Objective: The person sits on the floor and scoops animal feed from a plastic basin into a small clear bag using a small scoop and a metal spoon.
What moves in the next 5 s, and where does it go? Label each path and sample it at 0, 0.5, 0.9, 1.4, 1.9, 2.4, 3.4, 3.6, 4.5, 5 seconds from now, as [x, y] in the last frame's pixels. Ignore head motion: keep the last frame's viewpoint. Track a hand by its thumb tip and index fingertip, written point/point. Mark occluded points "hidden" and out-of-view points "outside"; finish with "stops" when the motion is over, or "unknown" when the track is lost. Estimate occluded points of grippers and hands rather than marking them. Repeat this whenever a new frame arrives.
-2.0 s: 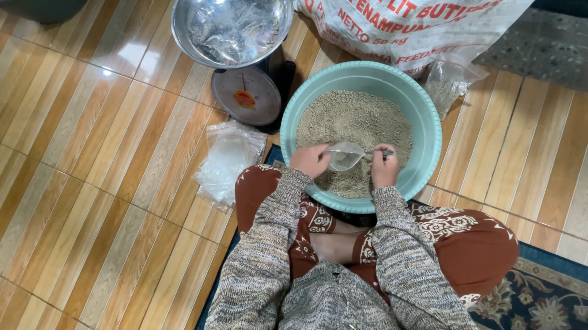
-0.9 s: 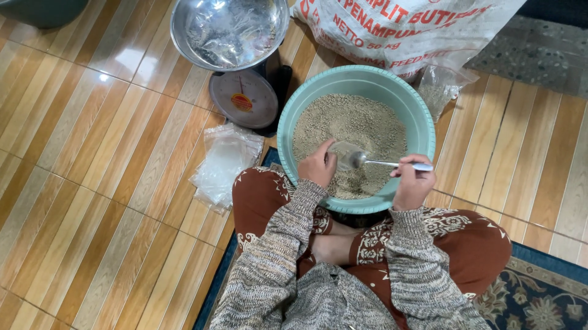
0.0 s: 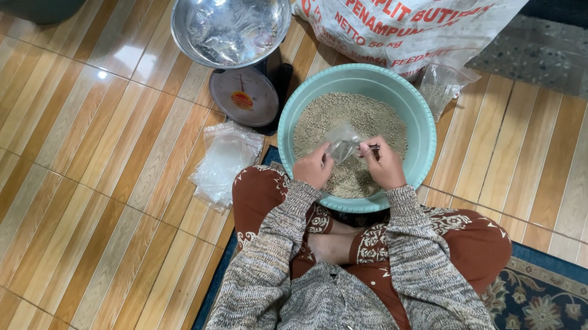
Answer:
small clear plastic bag: [342, 143] [342, 148] [338, 144] [348, 159] [343, 151] [344, 153] [345, 156] [349, 157] [347, 157] [344, 163]
metal spoon: [364, 148] [423, 140] [394, 143] [380, 150] [377, 158] [383, 162] [381, 158] [377, 166] [391, 151] [386, 161]
left hand: [327, 155]/[328, 143] [324, 153]/[324, 140] [322, 146]/[320, 133] [335, 157]/[332, 144] [328, 150]/[325, 140] [332, 154]/[327, 143] [335, 161]/[337, 150] [335, 161]/[337, 150] [334, 161]/[333, 151] [327, 168]/[331, 155]
right hand: [364, 144]/[363, 145] [462, 140]/[453, 141] [420, 138]/[411, 140] [402, 140]/[391, 147] [409, 140]/[396, 147] [417, 142]/[405, 147] [424, 146]/[410, 153] [408, 147]/[399, 161] [409, 150]/[402, 150] [402, 166]/[397, 163]

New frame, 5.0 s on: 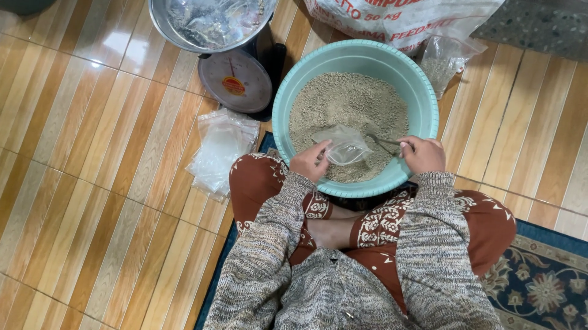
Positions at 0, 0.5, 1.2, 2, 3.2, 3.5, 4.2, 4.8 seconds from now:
metal spoon: [388, 142] [377, 144] [377, 145] [380, 156] [387, 149] [382, 143] [420, 149] [375, 149]
right hand: [404, 146]/[400, 144] [390, 146]/[385, 140] [391, 133]/[385, 139] [401, 132]/[392, 139] [420, 129]/[410, 135] [417, 127]/[406, 133] [477, 133]/[456, 137] [382, 142]/[382, 143]

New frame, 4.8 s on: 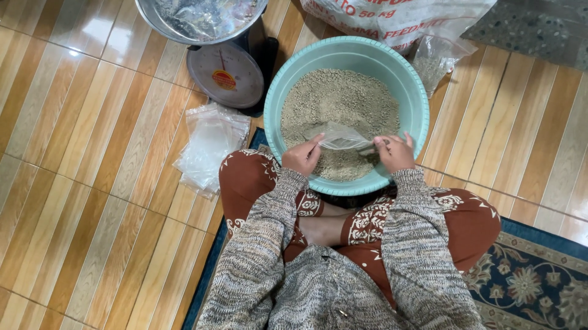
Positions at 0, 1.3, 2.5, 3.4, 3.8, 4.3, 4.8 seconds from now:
small clear plastic bag: [340, 137] [339, 138] [338, 137] [340, 133] [339, 134] [337, 137] [336, 124]
metal spoon: [369, 145] [376, 155] [355, 145] [386, 132] [377, 133] [373, 139] [395, 131]
left hand: [315, 143]/[321, 134] [316, 144]/[321, 134] [334, 155]/[340, 148] [319, 140]/[322, 131] [318, 140]/[322, 134] [341, 144]/[333, 121] [329, 111]/[338, 102]
right hand: [376, 138]/[376, 139] [406, 130]/[392, 142] [353, 143]/[352, 146] [413, 126]/[400, 132] [402, 131]/[386, 136] [400, 131]/[385, 138] [428, 127]/[410, 133]

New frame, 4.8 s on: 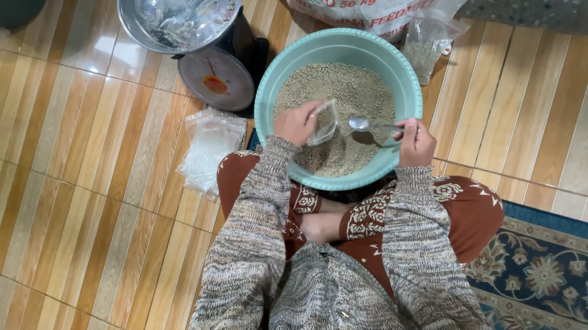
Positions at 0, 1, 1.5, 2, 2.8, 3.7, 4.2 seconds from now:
small clear plastic bag: [322, 123] [323, 133] [321, 136] [322, 141] [324, 136] [320, 133] [324, 140]
metal spoon: [379, 126] [366, 124] [361, 123] [360, 114] [358, 116] [373, 145] [346, 149]
left hand: [312, 111]/[322, 101] [309, 124]/[311, 119] [309, 144]/[303, 143] [307, 143]/[305, 144] [312, 147]/[308, 152] [311, 148]/[308, 152] [320, 160]/[318, 163]
right hand: [412, 118]/[395, 126] [376, 126]/[372, 123] [374, 120]/[364, 117] [394, 119]/[379, 115] [391, 118]/[379, 116] [423, 143]/[401, 150] [345, 150]/[348, 146]

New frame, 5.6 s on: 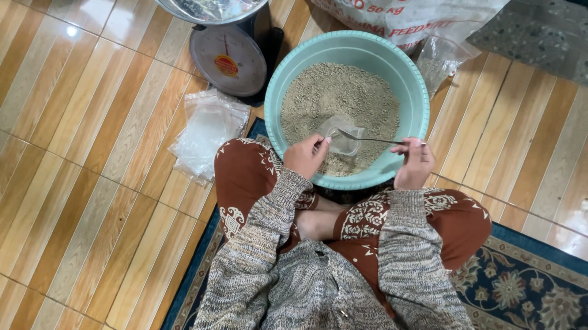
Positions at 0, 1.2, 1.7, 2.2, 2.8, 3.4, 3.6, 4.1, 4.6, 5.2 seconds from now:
metal spoon: [377, 140] [359, 152] [360, 155] [368, 159] [375, 165] [365, 155] [386, 158] [374, 164] [360, 159] [365, 166]
left hand: [327, 141]/[322, 145] [326, 125]/[324, 119] [326, 127]/[322, 127] [325, 139]/[324, 135] [321, 154]/[320, 150] [324, 157]/[323, 153] [322, 154]/[321, 147] [314, 146]/[319, 143] [318, 149]/[318, 139] [321, 152]/[317, 158]
right hand: [418, 137]/[406, 140] [370, 151]/[366, 149] [370, 152]/[361, 153] [399, 146]/[386, 151] [410, 148]/[400, 153] [401, 145]/[387, 151] [440, 151]/[418, 155] [395, 151]/[385, 160] [371, 157]/[361, 159] [401, 151]/[384, 159]

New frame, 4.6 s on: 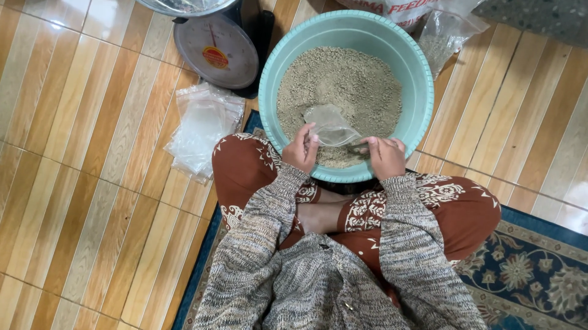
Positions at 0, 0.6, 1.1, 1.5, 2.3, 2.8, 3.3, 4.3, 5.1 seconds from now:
metal spoon: [360, 141] [365, 148] [384, 150] [381, 145] [351, 141] [353, 139] [410, 137] [362, 146] [379, 139]
left hand: [314, 135]/[314, 123] [318, 137]/[314, 144] [315, 136]/[313, 135] [318, 139]/[314, 140] [321, 147]/[319, 148] [320, 142]/[318, 148] [318, 141]/[319, 143] stops
right hand: [371, 138]/[361, 141] [402, 131]/[384, 140] [435, 131]/[414, 139] [435, 131]/[413, 138] [351, 140]/[352, 137] [372, 139]/[364, 137] [467, 138]/[451, 136] [388, 137]/[376, 138] [393, 134]/[394, 130]

